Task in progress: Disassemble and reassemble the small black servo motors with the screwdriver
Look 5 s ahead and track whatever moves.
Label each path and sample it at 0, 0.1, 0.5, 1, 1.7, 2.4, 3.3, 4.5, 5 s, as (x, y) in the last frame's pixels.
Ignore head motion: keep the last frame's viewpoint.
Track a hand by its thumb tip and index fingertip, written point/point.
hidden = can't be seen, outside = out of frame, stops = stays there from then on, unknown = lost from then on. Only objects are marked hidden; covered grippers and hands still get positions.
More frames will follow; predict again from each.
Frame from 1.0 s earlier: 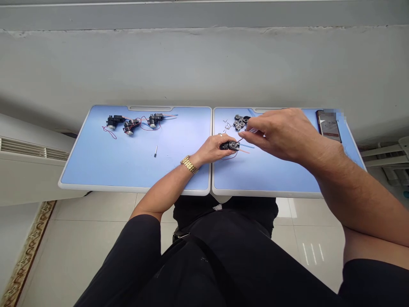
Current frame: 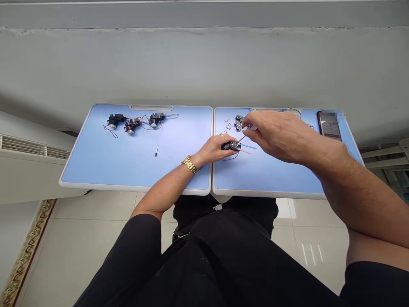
right hand: (246, 131)/(246, 135) (246, 131)/(247, 138) (247, 133)/(246, 135) (246, 128)/(253, 134) (244, 134)/(253, 137) (243, 134)/(247, 136) (243, 132)/(253, 137) (248, 135)/(248, 132) (243, 135)/(257, 138)

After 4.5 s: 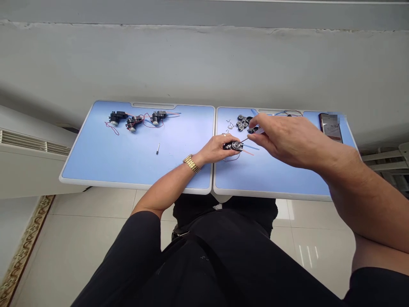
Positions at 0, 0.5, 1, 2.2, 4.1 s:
right hand: (250, 135)/(251, 132) (245, 134)/(259, 138) (245, 137)/(255, 142) (246, 134)/(254, 137) unknown

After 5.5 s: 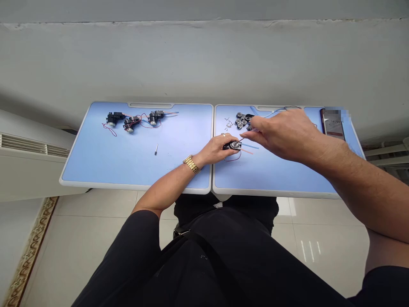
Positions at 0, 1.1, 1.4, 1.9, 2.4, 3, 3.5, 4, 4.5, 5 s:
black servo motor with blue and orange leads: (233, 146) (233, 145) (234, 145) (233, 145) (231, 140) (230, 136) (232, 137) (234, 134) (236, 131) (236, 137)
screwdriver with clear and red handle: (242, 139) (241, 139) (241, 140) (242, 139) (271, 115) (252, 132) (246, 127) (244, 125) (246, 127) (248, 125)
left hand: (237, 151)/(240, 144) (238, 150)/(241, 143) (238, 151)/(241, 143) (238, 151)/(241, 143) (236, 148)/(236, 138) (233, 144)/(233, 133) (231, 145)/(235, 131) (232, 142)/(233, 135) (234, 140)/(234, 131) (236, 146)/(237, 134)
right hand: (243, 133)/(256, 136) (243, 138)/(249, 138) (245, 137)/(249, 136) (244, 137)/(249, 135) (270, 117)/(278, 117) (243, 139)/(240, 131) (236, 144)/(234, 135) (240, 141)/(239, 135) (248, 131)/(248, 140) (241, 141)/(241, 135)

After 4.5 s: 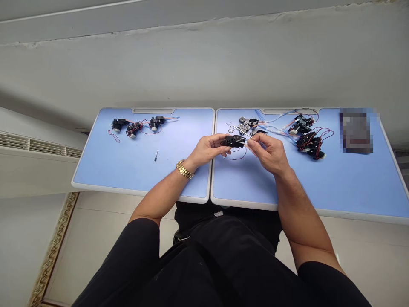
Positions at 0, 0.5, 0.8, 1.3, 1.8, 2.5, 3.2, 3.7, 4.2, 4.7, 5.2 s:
black servo motor with blue and orange leads: (234, 142) (235, 147) (235, 149) (173, 129) (159, 123) (154, 119) stops
screwdriver with clear and red handle: (246, 136) (249, 133) (243, 133) (254, 134) (251, 134) (303, 117) (238, 148) (247, 152) stops
left hand: (232, 150)/(235, 139) (235, 156)/(238, 141) (234, 156)/(236, 148) (174, 128)/(176, 133) (163, 125)/(166, 124) (222, 124)/(222, 130) (219, 123)/(220, 129) (222, 126)/(222, 132) stops
right hand: (248, 141)/(249, 149) (241, 150)/(241, 144) (239, 152)/(238, 147) (243, 148)/(240, 139) (243, 149)/(238, 143) (310, 131)/(286, 142) (238, 160)/(237, 161) (248, 160)/(247, 161) stops

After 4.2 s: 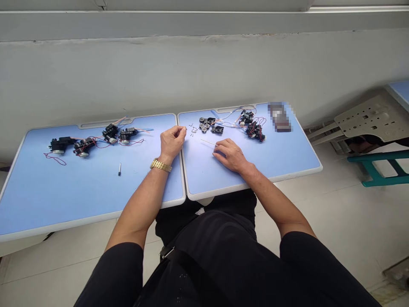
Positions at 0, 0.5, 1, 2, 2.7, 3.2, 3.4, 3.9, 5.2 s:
black servo motor with red wires: (258, 133) (258, 133) (258, 133) (258, 133) (258, 133) (258, 133) (258, 133) (267, 134) (194, 124)
left hand: (185, 129)/(186, 135) (185, 129)/(187, 134) (185, 129)/(187, 135) (186, 130)/(187, 136) (186, 130)/(187, 135) (185, 129)/(187, 134) (185, 130)/(188, 134) (186, 131)/(188, 135) (199, 138)/(200, 130)
right hand: (213, 154)/(213, 154) (214, 154)/(213, 153) (214, 153)/(214, 153) (216, 147)/(213, 138) (212, 135)/(209, 124) (228, 130)/(223, 124) (262, 134)/(260, 127) (261, 140)/(265, 135) (199, 137)/(201, 128)

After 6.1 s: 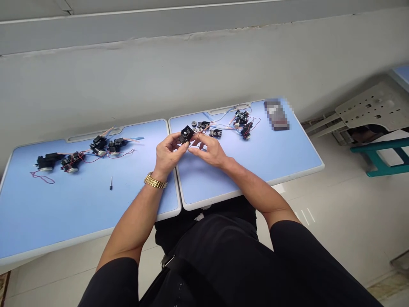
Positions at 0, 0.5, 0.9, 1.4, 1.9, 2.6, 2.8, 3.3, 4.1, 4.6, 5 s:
black servo motor with red wires: (186, 135) (182, 135) (175, 131) (175, 134) (175, 135) (176, 134) (175, 134) (176, 134) (177, 134) (175, 134) (160, 129)
black servo motor with red wires: (247, 130) (247, 130) (247, 130) (247, 129) (252, 131) (257, 131) (257, 130) hidden hidden (255, 131) (255, 131)
left hand: (190, 144)/(185, 135) (186, 143)/(180, 133) (183, 138)/(176, 132) (182, 139)/(176, 131) (182, 140)/(177, 131) (182, 140)/(177, 132) (183, 140)/(177, 131) (183, 140)/(177, 132) (183, 140)/(178, 132) (178, 140)/(175, 131) (165, 134)/(160, 126)
right hand: (187, 150)/(189, 144) (191, 145)/(190, 148) (193, 143)/(193, 146) (239, 131)/(243, 131) (256, 137)/(257, 132) (259, 139)/(260, 133) (253, 134)/(255, 127) (240, 134)/(237, 128) (247, 136)/(244, 133) (237, 137)/(233, 134) (217, 132)/(213, 129)

